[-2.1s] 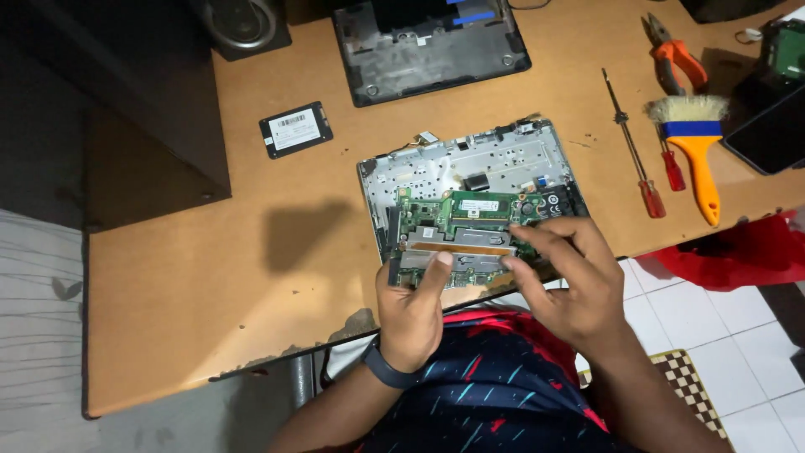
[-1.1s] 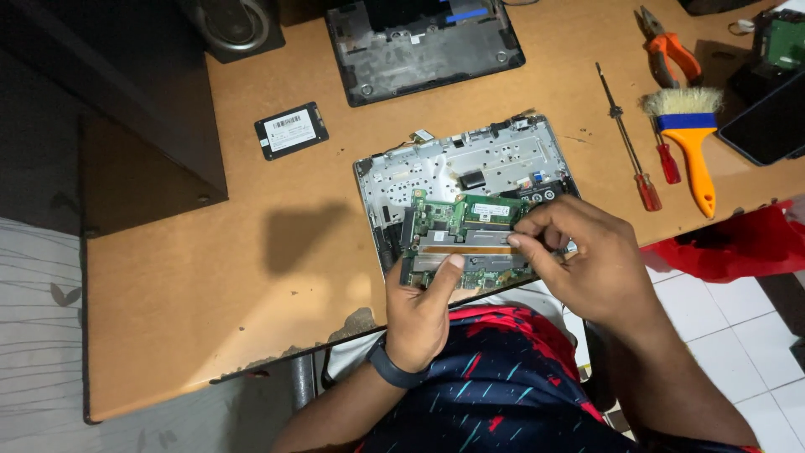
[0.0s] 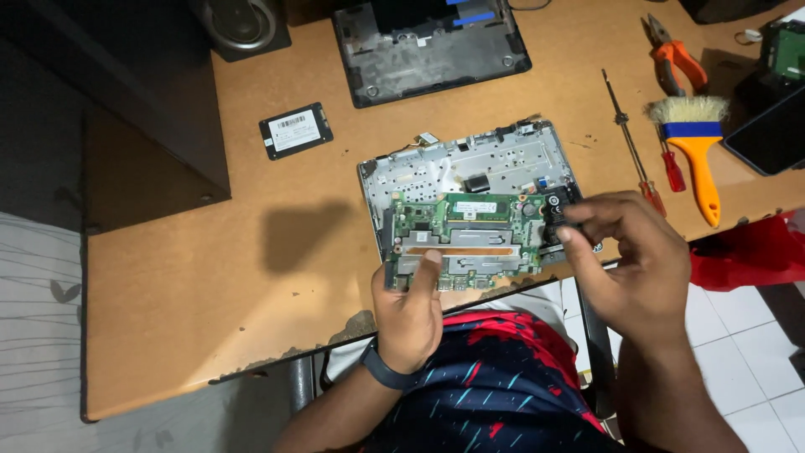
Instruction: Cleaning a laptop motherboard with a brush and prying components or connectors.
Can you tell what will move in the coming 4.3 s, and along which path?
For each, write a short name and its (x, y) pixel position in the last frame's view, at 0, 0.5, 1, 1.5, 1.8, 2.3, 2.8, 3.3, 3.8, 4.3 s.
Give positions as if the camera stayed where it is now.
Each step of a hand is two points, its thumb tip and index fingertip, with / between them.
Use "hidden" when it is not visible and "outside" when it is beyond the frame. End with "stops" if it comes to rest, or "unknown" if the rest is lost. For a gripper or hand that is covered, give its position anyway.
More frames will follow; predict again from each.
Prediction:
green laptop motherboard: (465, 240) (464, 249) (460, 273) (377, 251) (367, 247) (380, 250) (381, 252) (375, 255) stops
long red-handled screwdriver: (633, 145) (633, 145) (633, 145) (633, 145) (633, 145) (617, 130) (629, 141) (647, 131) (711, 158) (753, 131)
left hand: (433, 256)/(431, 271) (428, 259)/(423, 252) (454, 301)/(453, 299) (389, 266)/(360, 248) (380, 263)/(362, 246) (386, 266)/(385, 279) (389, 268)/(380, 266) (373, 305)/(381, 275) (341, 285)/(346, 301) (367, 279)/(354, 291)
right hand: (560, 230)/(568, 213) (504, 275)/(499, 278) (502, 290)/(495, 301) (604, 207)/(599, 195) (599, 139)/(593, 161) (596, 137)/(591, 146) (643, 155)/(642, 142) (640, 147)/(636, 145) (702, 176)/(712, 159) (794, 117)/(762, 129)

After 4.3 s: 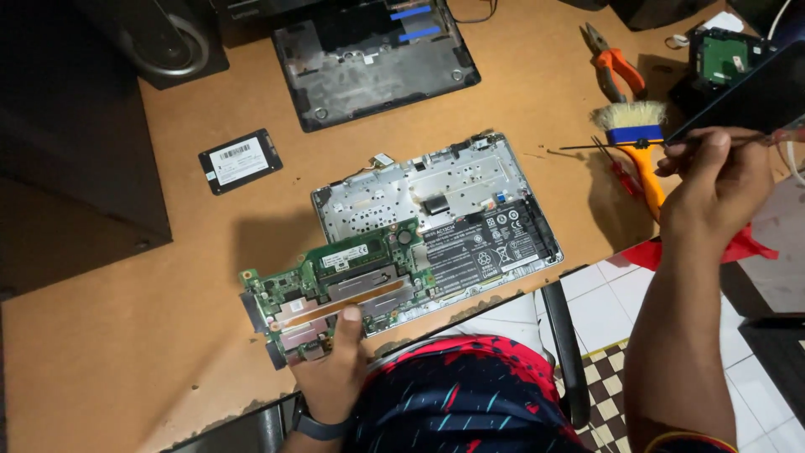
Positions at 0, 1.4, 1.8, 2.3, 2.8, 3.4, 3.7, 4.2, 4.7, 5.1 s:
green laptop motherboard: (337, 292) (343, 284) (396, 276) (392, 291) (391, 292) (392, 290) (397, 285) (407, 284) (397, 274) (415, 288)
long red-handled screwdriver: (689, 142) (673, 144) (658, 227) (638, 262) (623, 265) (621, 271) (625, 276) (595, 271) (583, 261) (581, 247)
left hand: (331, 313)/(318, 327) (350, 304)/(330, 302) (394, 296)/(377, 264) (402, 315)/(389, 299) (410, 320)/(394, 308) (410, 314)/(393, 304) (413, 318)/(399, 303) (415, 301)/(400, 292) (400, 293)/(277, 246) (404, 297)/(369, 261)
right hand: (724, 127)/(697, 138) (725, 132)/(701, 142) (741, 222)/(703, 222) (705, 260)/(668, 257) (682, 259)/(650, 253) (678, 267)/(652, 262) (686, 274)/(654, 265) (646, 263)/(617, 262) (630, 252)/(608, 255) (604, 239)/(582, 239)

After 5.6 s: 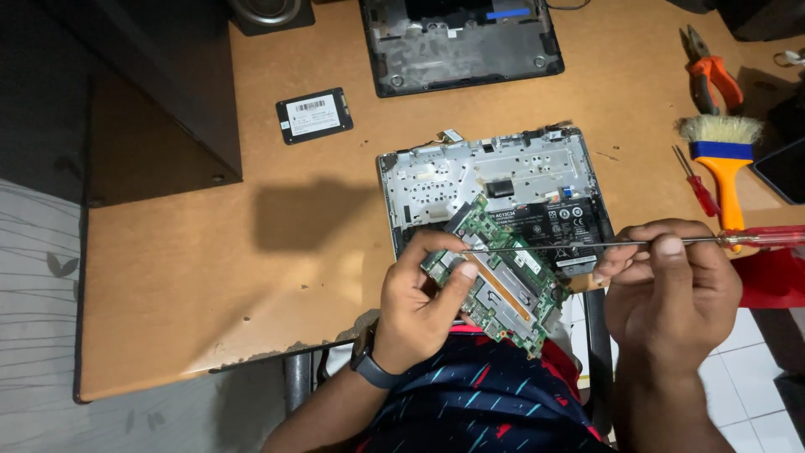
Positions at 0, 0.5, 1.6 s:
long red-handled screwdriver: (642, 243) (647, 248) (654, 276)
right hand: (663, 236)/(639, 237) (678, 242)/(652, 243) (727, 282)/(686, 271)

